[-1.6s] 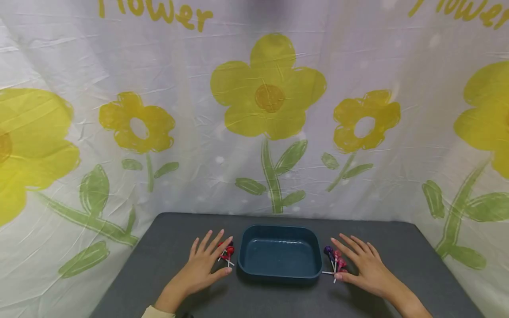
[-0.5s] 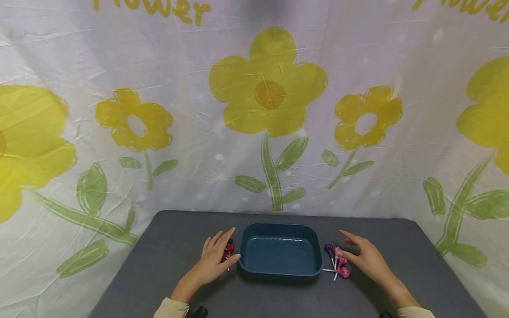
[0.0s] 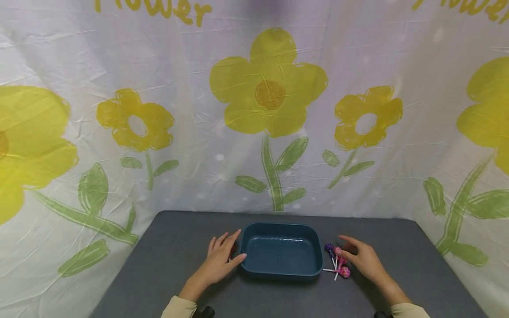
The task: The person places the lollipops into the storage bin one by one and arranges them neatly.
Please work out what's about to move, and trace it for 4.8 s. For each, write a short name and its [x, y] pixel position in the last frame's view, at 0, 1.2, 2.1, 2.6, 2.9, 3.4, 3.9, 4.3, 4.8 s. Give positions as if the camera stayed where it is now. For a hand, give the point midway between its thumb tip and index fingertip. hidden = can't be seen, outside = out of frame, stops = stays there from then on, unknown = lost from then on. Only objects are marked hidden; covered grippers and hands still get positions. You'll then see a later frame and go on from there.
pink lollipop with white stick: [337, 255] [337, 255] [338, 254] [338, 251] [337, 248] [334, 244] [330, 238] [320, 235] [310, 233]
right hand: [332, 242] [331, 247] [332, 247] [332, 244] [331, 242] [327, 236] [323, 231] [314, 228] [304, 227]

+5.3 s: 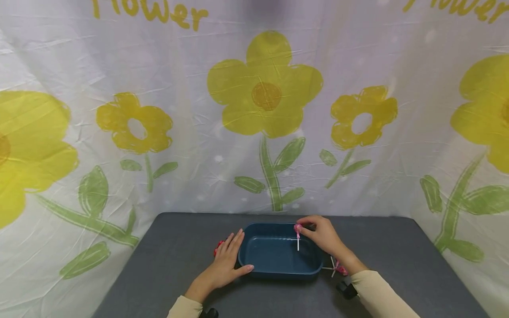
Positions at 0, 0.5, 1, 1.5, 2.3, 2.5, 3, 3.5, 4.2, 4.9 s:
pink lollipop with white stick: [298, 231] [287, 231] [277, 233] [268, 235] [255, 238] [254, 239] [253, 241] [251, 243] stops
right hand: [291, 226] [281, 225] [271, 227] [262, 229] [250, 231] [249, 232] [248, 234] [245, 236] stops

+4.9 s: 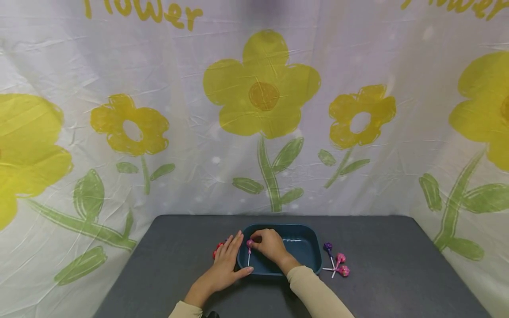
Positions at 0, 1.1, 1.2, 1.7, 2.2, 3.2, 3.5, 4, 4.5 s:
right hand: [245, 240] [246, 240] [247, 239] [251, 242] [258, 243] [291, 238] [303, 238] [320, 238] [333, 246]

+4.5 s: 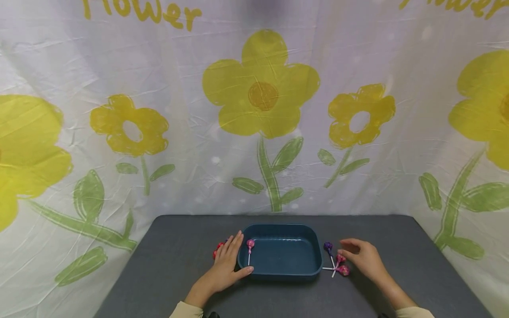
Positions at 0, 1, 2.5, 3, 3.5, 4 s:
pink lollipop with white stick: [339, 261] [339, 260] [340, 259] [342, 257] [343, 254] [344, 248]

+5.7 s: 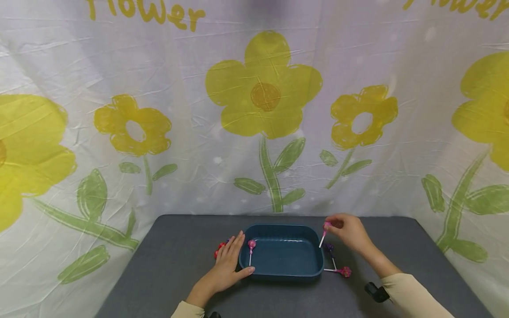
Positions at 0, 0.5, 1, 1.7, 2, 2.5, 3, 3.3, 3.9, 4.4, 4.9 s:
pink lollipop with white stick: [325, 230] [312, 229] [304, 229] [292, 230] [286, 232] [280, 235] [274, 236] [271, 238] [268, 240] [265, 241] [263, 243]
right hand: [320, 224] [306, 223] [298, 223] [285, 225] [279, 226] [273, 228] [267, 230] [264, 232] [261, 233] [258, 235] [256, 237]

